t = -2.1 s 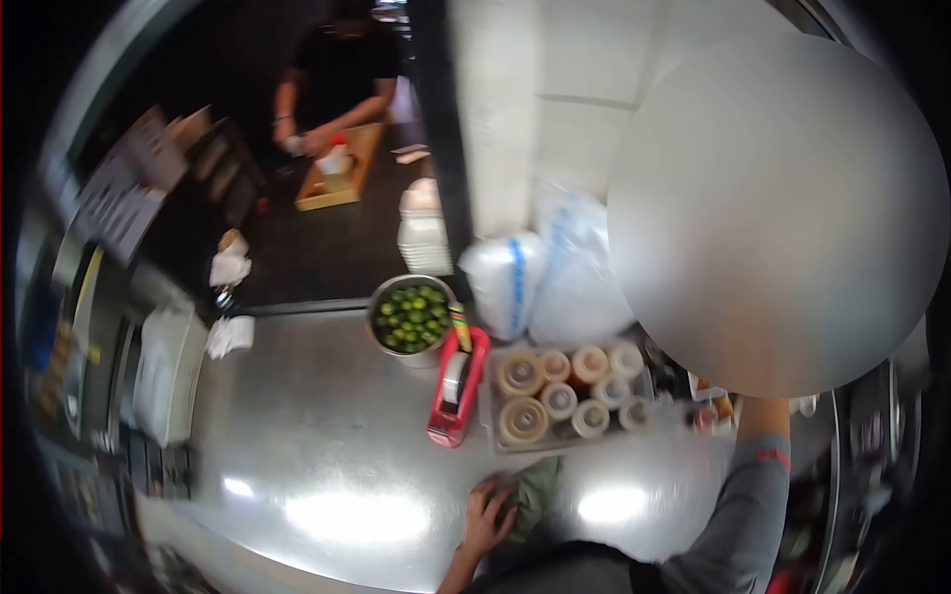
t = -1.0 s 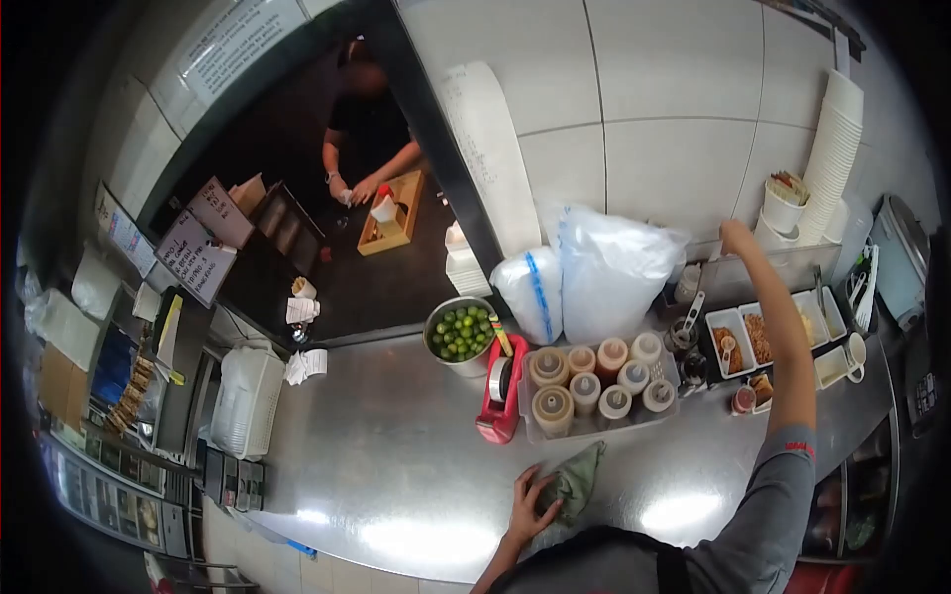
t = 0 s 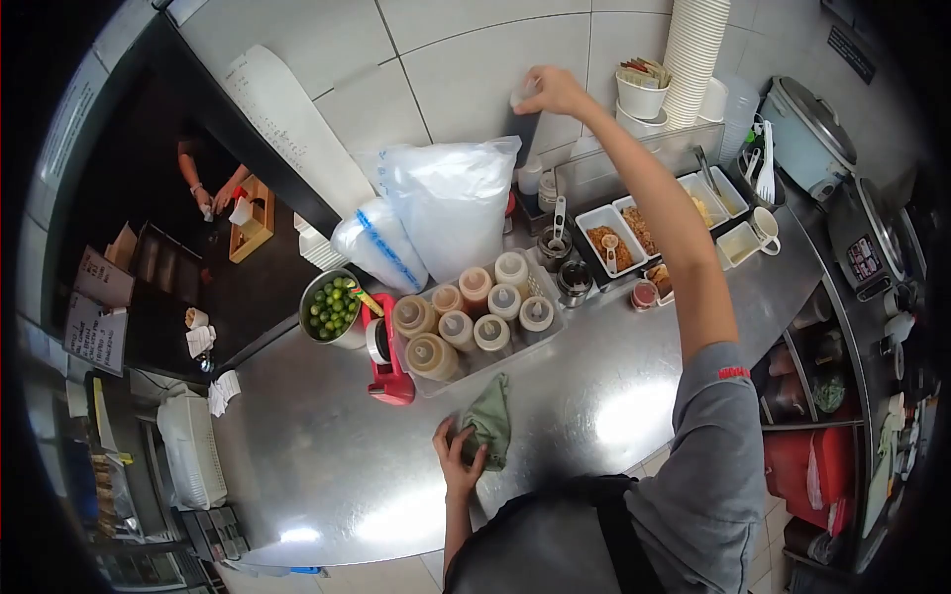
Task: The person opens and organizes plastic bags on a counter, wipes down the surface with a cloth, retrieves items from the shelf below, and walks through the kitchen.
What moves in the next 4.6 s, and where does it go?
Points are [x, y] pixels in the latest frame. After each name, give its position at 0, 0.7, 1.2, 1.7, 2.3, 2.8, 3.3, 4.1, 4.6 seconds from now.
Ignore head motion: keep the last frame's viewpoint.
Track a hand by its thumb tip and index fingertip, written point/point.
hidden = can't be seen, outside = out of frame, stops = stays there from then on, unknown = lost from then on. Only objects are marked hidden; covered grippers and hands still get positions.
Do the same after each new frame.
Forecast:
green cleaning cloth: [489, 423] [489, 422] [496, 419] [523, 451] [501, 503] [627, 424] [580, 416] stops
dark sauce squeeze bottle: [522, 129] [556, 145] [550, 157] [544, 186] [544, 186] [544, 186] hidden hidden hidden
left hand: [484, 446]/[473, 431] [485, 446]/[475, 431] [501, 442]/[491, 420] [510, 476]/[505, 455] [520, 585]/[518, 574] outside [655, 557]/[638, 548] [719, 562]/[721, 562] [742, 554]/[735, 546]
right hand: [517, 114]/[529, 88] [553, 131]/[563, 111] [557, 157]/[558, 133] [528, 443]/[532, 412] [533, 487]/[528, 471] [639, 423]/[660, 386] [643, 539]/[624, 536] [729, 535]/[731, 523] [739, 529]/[732, 528]

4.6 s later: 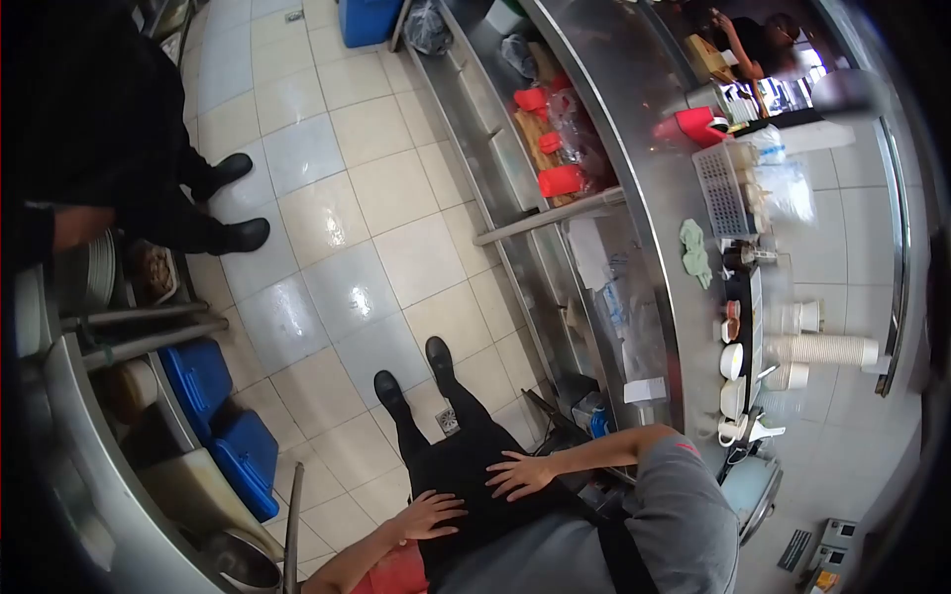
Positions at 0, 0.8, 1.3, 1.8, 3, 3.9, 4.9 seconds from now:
red fabric bag: [560, 181] [560, 181] [560, 181] [560, 181] [549, 173] [484, 137] [530, 211]
translucent plastic bag of red bags: [578, 131] [578, 131] [578, 131] [578, 131] [550, 99] [541, 74] hidden
left hand: [456, 530]/[466, 512] [477, 491]/[486, 476] [485, 484]/[493, 470] [471, 369]/[464, 354] [545, 112]/[536, 99] [484, 106]/[477, 111] [564, 154]/[562, 143]
right hand: [511, 501]/[497, 493] [512, 472]/[504, 469] [519, 466]/[509, 465] [546, 182]/[554, 163] [554, 122]/[557, 126] [500, 119]/[504, 91] [571, 127]/[583, 130]

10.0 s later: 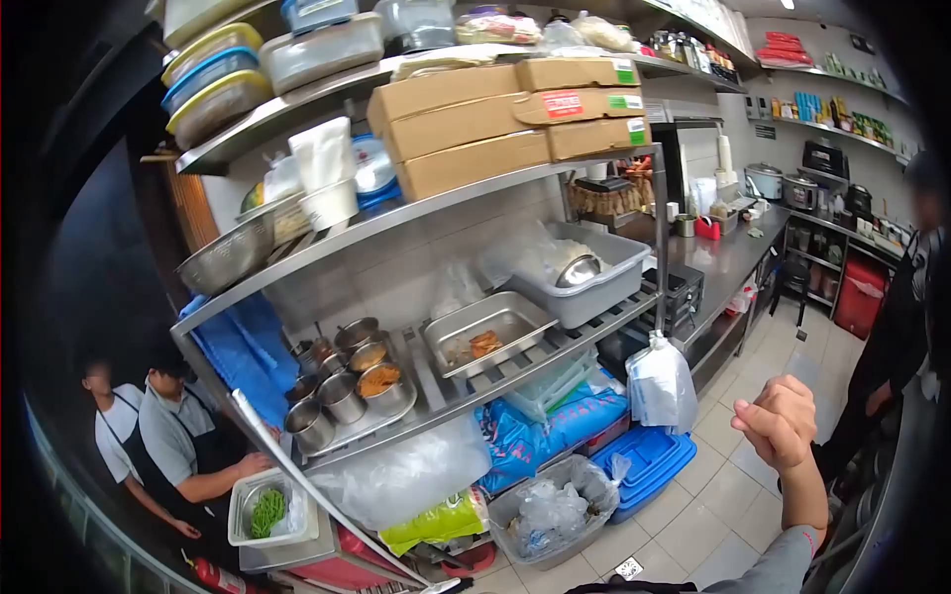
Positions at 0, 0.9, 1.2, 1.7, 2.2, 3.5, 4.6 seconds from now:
left hand: [484, 591]/outside [686, 471]/[675, 479] [687, 456]/[688, 476] [563, 439]/[556, 428] [531, 433]/[515, 422] [759, 319]/[759, 319] [778, 229]/[779, 228]
right hand: [727, 418]/[744, 403] [687, 487]/[674, 465] [691, 485]/[682, 471] [766, 414]/[819, 359] [774, 383]/[802, 350] [792, 345]/[787, 337] [811, 249]/[810, 246]

